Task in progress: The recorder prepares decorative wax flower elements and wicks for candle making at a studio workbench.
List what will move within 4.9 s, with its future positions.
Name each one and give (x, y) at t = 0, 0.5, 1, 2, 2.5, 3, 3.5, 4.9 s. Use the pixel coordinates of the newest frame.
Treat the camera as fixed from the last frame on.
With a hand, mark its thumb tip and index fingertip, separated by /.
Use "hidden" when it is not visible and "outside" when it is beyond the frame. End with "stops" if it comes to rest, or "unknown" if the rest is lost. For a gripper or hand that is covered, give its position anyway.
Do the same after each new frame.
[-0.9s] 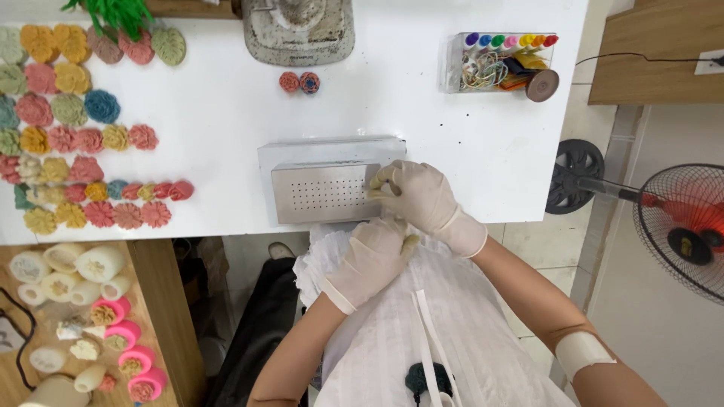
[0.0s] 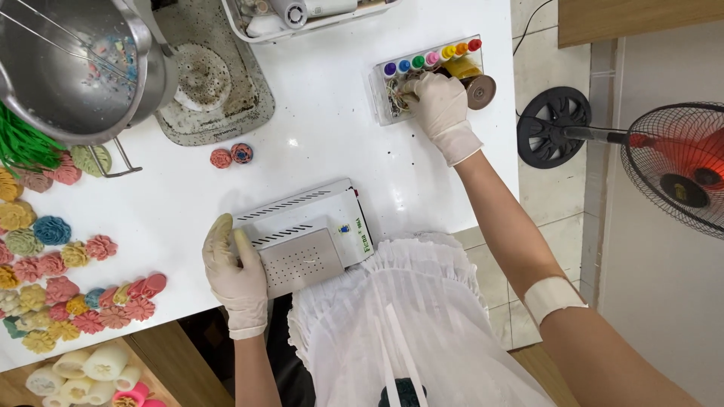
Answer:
clear organizer box with colored dye bottles and wicks: (430, 79) (430, 79) (430, 79) (430, 79) (430, 79) (430, 79) (464, 6) outside
small wick piece: hidden hidden (411, 106) (312, 259) stops
left hand: (240, 234)/(229, 220) (240, 229)/(231, 215) (236, 233)/(227, 220) (229, 242)/(218, 230) (228, 247)/(221, 232) (239, 244)/(234, 232) (248, 237)/(246, 229) (243, 245)/(244, 240)
right hand: (405, 97)/(406, 90) (406, 91)/(413, 85) (415, 113)/(415, 108) (331, 255)/(327, 244) (427, 154)/(425, 151) (426, 112)/(425, 114) (468, 37)/(490, 31) (529, 124)/(560, 102)

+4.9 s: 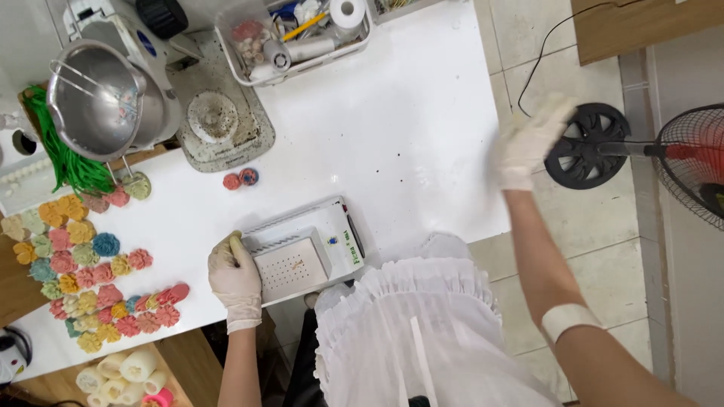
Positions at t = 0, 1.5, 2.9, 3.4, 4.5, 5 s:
left hand: (235, 240)/(240, 236) (238, 226)/(244, 226) (247, 225)/(254, 227) (239, 230)/(246, 229) (235, 236)/(238, 234) (235, 249)/(226, 242)
right hand: (516, 123)/(545, 98) (353, 121)/(350, 92) (614, 144)/(655, 147) (487, 183)/(501, 173) (379, 269)/(368, 242) (382, 250)/(372, 232)

